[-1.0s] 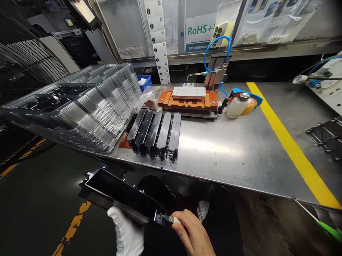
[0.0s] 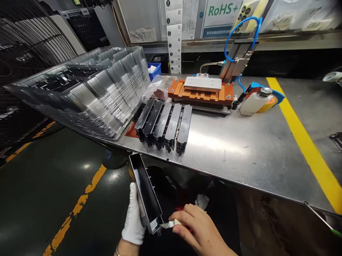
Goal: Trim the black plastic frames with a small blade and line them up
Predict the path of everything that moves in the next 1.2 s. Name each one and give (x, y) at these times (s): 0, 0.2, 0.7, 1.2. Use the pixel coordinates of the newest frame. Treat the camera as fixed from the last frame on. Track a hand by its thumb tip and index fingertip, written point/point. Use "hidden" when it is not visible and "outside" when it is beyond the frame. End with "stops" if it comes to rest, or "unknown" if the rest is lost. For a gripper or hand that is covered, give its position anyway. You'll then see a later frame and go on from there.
black plastic frame: (145, 193) (147, 195) (139, 203) (157, 204)
small metal trimming blade: (171, 224) (171, 220) (184, 196) (173, 219)
left hand: (134, 183)/(147, 178) (137, 184)/(148, 181) (133, 189)/(147, 183) (150, 187)/(161, 197)
right hand: (174, 229)/(170, 224) (173, 226)/(171, 222) (188, 200)/(185, 203) (175, 224)/(172, 221)

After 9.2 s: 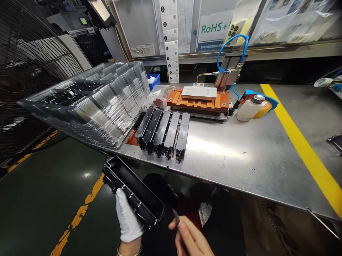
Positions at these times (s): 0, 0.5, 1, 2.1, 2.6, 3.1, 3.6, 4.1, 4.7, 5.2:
black plastic frame: hidden (136, 193) (148, 208) (175, 221) (174, 219) (170, 217) (168, 213) (148, 208) (149, 208) (151, 210)
small metal trimming blade: (177, 218) (181, 217) (186, 217) (193, 209) (205, 193) (193, 225) (192, 232) (186, 227) (189, 235) (193, 211)

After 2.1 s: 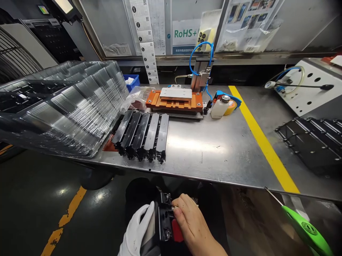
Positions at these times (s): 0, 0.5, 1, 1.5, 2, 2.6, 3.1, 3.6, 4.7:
black plastic frame: (159, 224) (158, 223) (153, 221) (151, 218) (131, 217) (132, 217) (134, 219) (132, 220) (139, 214)
small metal trimming blade: (174, 208) (185, 191) (173, 225) (173, 232) (171, 227) (174, 235) (177, 210) (177, 212) (175, 228)
left hand: (154, 229)/(152, 211) (148, 232)/(148, 203) (145, 231)/(143, 203) (144, 225)/(142, 201) (124, 223)/(148, 196) (129, 220)/(152, 197) (126, 230)/(154, 202) (124, 228)/(156, 209) (128, 226)/(155, 199)
right hand: (175, 209)/(170, 216) (184, 196)/(175, 197) (173, 229)/(172, 240) (163, 239)/(175, 234) (166, 216)/(163, 229) (169, 208)/(157, 226) (178, 210)/(171, 201) (178, 211)/(170, 204) (169, 215)/(169, 234)

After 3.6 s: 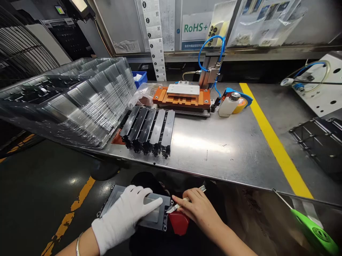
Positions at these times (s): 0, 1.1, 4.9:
black plastic frame: (136, 208) (143, 203) (141, 199)
small metal trimming blade: (179, 205) (176, 220) (181, 194)
left hand: (129, 215)/(159, 201) (133, 213)/(158, 192) (145, 200)/(145, 197)
right hand: (180, 205)/(172, 197) (171, 207)/(170, 225) (176, 197)/(172, 194)

